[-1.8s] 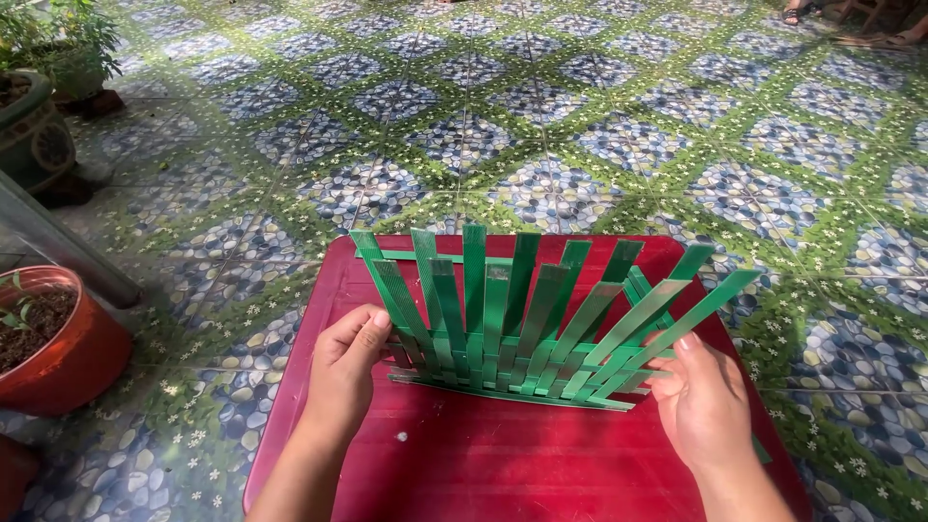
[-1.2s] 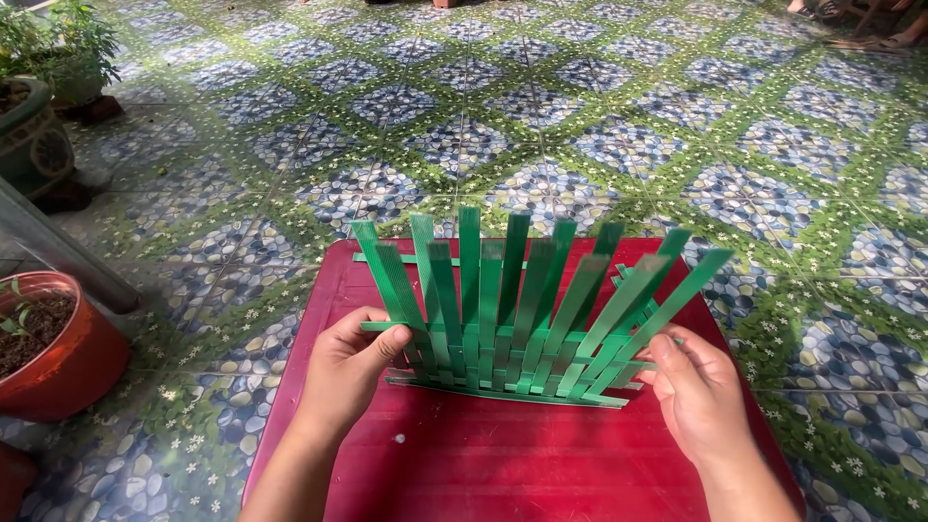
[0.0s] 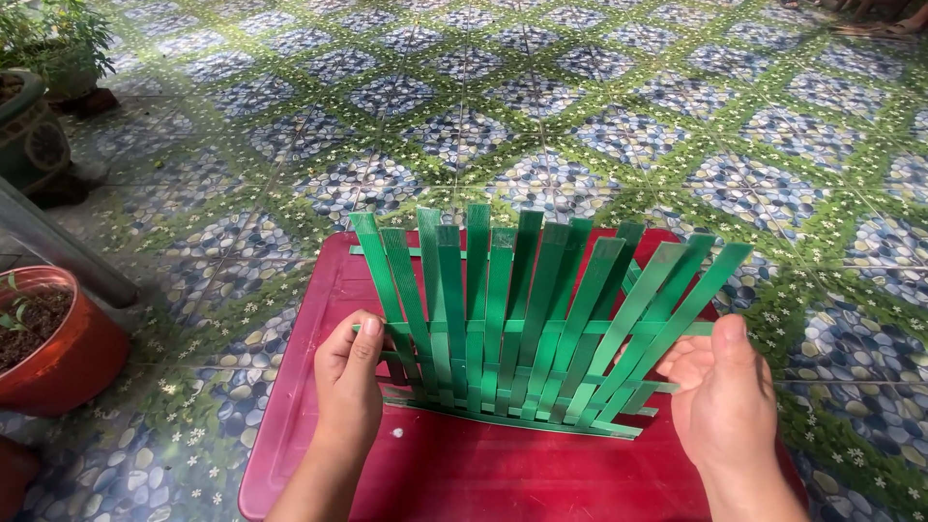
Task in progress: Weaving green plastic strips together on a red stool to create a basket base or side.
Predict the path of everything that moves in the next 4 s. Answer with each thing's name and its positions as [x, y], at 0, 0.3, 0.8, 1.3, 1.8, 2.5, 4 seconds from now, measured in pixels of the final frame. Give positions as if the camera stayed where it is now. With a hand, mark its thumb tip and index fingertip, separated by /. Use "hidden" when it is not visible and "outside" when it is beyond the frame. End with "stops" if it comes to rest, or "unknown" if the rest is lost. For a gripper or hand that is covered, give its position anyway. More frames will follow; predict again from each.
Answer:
woven green plastic strip panel: [519, 334] [517, 337] [522, 342] [520, 334] [521, 339] [519, 337] [504, 351]
left hand: [376, 320]/[388, 353] [367, 320]/[383, 347] [366, 322]/[394, 341] [373, 324]/[397, 344] [365, 322]/[404, 341] [350, 319]/[419, 321] [300, 287]/[404, 305]
right hand: [732, 325]/[686, 353] [701, 329]/[689, 354] [708, 336]/[676, 327] [688, 342]/[685, 342] [707, 342]/[666, 336] [691, 346]/[664, 344] [613, 349]/[607, 350]

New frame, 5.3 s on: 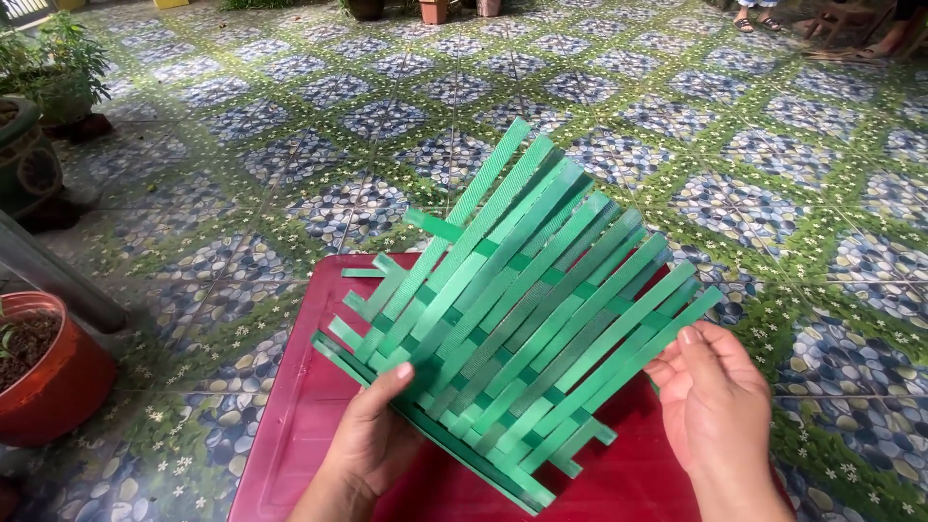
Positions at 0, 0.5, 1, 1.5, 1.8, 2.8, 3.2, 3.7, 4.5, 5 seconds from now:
woven green plastic strip panel: [510, 319] [506, 305] [500, 339] [493, 345] [495, 344] [490, 346] [495, 348] [493, 352] [498, 387] [486, 361]
left hand: [411, 369]/[429, 346] [317, 341]/[343, 361] [329, 341]/[352, 322] [326, 330]/[346, 339] [337, 350]/[355, 366] [347, 349]/[360, 356] [345, 341]/[357, 340] [335, 340]/[348, 333] [382, 352]/[387, 350] [290, 318]/[370, 310]
right hand: [685, 335]/[683, 332] [704, 310]/[707, 301] [679, 335]/[676, 318] [675, 342]/[668, 331] [656, 357]/[648, 349] [647, 369]/[636, 362] [656, 359]/[648, 348] [665, 366]/[653, 330] [589, 400]/[594, 374] [591, 388]/[594, 366]

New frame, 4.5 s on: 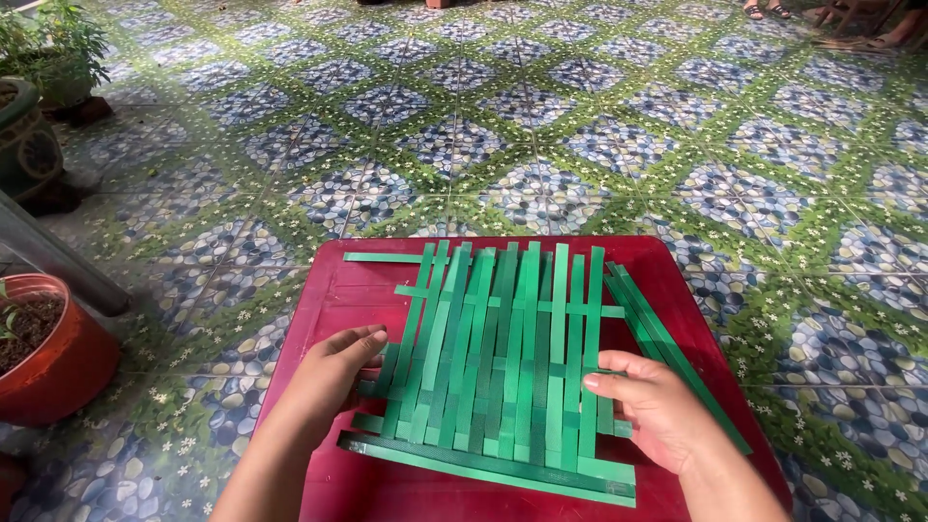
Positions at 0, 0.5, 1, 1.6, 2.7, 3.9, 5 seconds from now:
woven green plastic strip panel: [497, 370] [486, 344] [436, 348] [383, 310] [387, 316] [443, 378] [451, 368]
doubled green plastic strip: [413, 258] [413, 258] [413, 258] hidden [535, 363] [596, 316] [595, 325]
left hand: [382, 334]/[388, 332] [291, 298]/[370, 292] [301, 352]/[395, 312] [262, 322]/[273, 308] [253, 328]/[264, 325] [347, 328]/[355, 342] [562, 477]/[598, 488]
right hand: [588, 384]/[593, 358] [590, 371]/[593, 350] [526, 396]/[542, 392] [523, 399]/[516, 383] [586, 377]/[584, 390] [557, 374]/[566, 378] [560, 362]/[565, 371]

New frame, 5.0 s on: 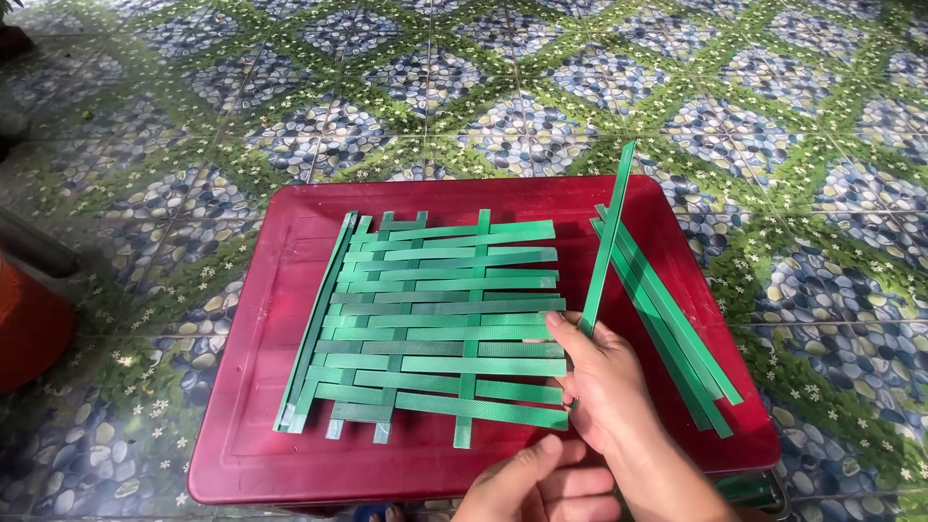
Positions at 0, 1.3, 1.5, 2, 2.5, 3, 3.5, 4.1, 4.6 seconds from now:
woven green plastic strip panel: [428, 326] [391, 326] [393, 324] [393, 319] stops
doubled green plastic strip: [599, 278] [546, 317] [546, 312] [543, 335] [549, 336] stops
left hand: [551, 439]/[589, 447] [476, 376]/[498, 376] [481, 376]/[497, 375] [497, 385]/[498, 374] [533, 412]/[520, 375] [534, 417]/[525, 377] [534, 419]/[520, 400] stops
right hand: [550, 316]/[554, 326] [558, 335]/[537, 338] [557, 335]/[537, 337] [546, 359]/[535, 352] [540, 378]/[524, 358] [551, 390]/[517, 359] [549, 387]/[520, 362] [549, 386]/[522, 365] [545, 389]/[524, 383]

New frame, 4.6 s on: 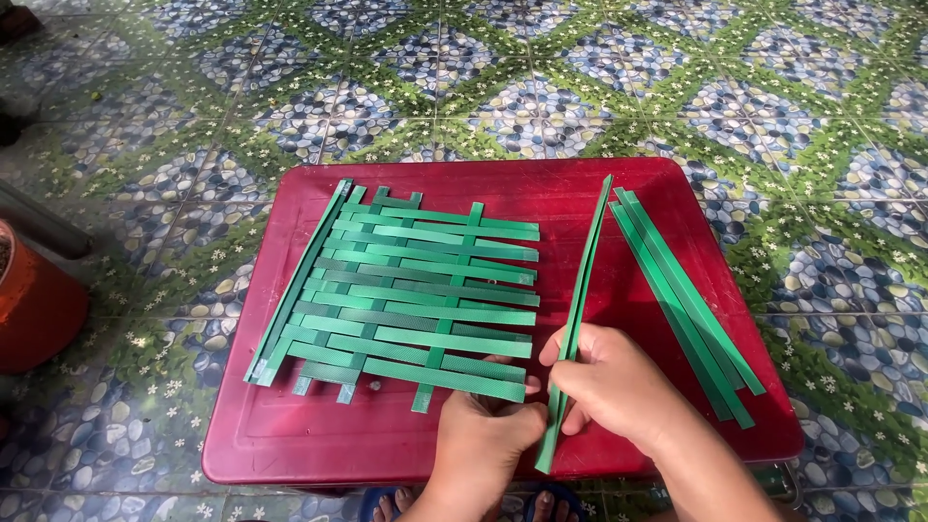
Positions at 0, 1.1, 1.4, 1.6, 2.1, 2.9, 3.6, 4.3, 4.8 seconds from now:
doubled green plastic strip: [574, 325] [566, 333] [569, 334] [568, 336] [568, 336] [561, 334] [558, 337] [559, 337] [549, 339]
left hand: [541, 405]/[533, 379] [527, 377]/[518, 430] [529, 379]/[505, 438] [531, 380]/[533, 433] [532, 382]/[528, 434] [525, 380]/[531, 423] [519, 384]/[540, 388] [517, 378]/[539, 390] [516, 371]/[534, 382]
right hand: [560, 374]/[537, 368] [555, 371]/[530, 379] [556, 373]/[529, 377] [550, 373]/[533, 385] [555, 373]/[548, 389] [556, 374]/[536, 370] [549, 377]/[533, 375] [547, 376]/[543, 379] [542, 376]/[547, 379]

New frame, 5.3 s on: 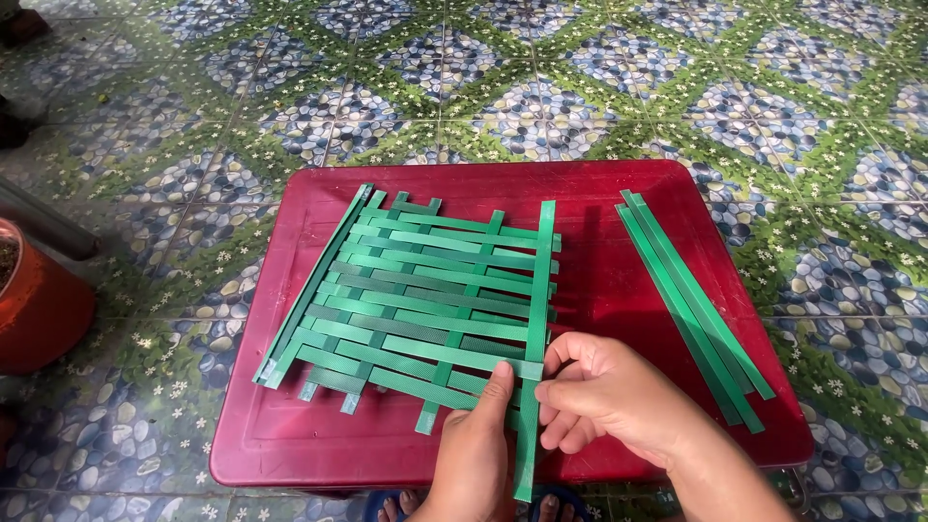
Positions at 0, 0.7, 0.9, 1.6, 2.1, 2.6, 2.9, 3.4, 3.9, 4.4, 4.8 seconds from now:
woven green plastic strip panel: [416, 306] [428, 308] [434, 309] [427, 305] [436, 303] [434, 305] [435, 306] [429, 295] [440, 292] [441, 307] [448, 330]
doubled green plastic strip: [535, 348] [545, 365] [551, 366] [562, 366] [568, 364] [568, 365] [568, 368] [596, 339] [652, 322] [657, 324] [641, 341]
left hand: [508, 366]/[522, 405] [524, 377]/[551, 386] [530, 382]/[554, 384] [517, 373]/[545, 383] [525, 378]/[548, 386] [527, 375]/[543, 394] [524, 374]/[545, 398] [517, 370]/[539, 372] [554, 434]/[556, 437] [341, 337]/[301, 276] [366, 323]/[320, 293]
right hand: [536, 392]/[540, 383] [547, 333]/[551, 351] [547, 335]/[554, 356] [556, 342]/[564, 350] [559, 340]/[562, 342] [556, 340]/[573, 354] [556, 339]/[573, 352] [590, 306]/[587, 308] [640, 305]/[612, 302] [641, 298]/[619, 296] [615, 323]/[598, 315]

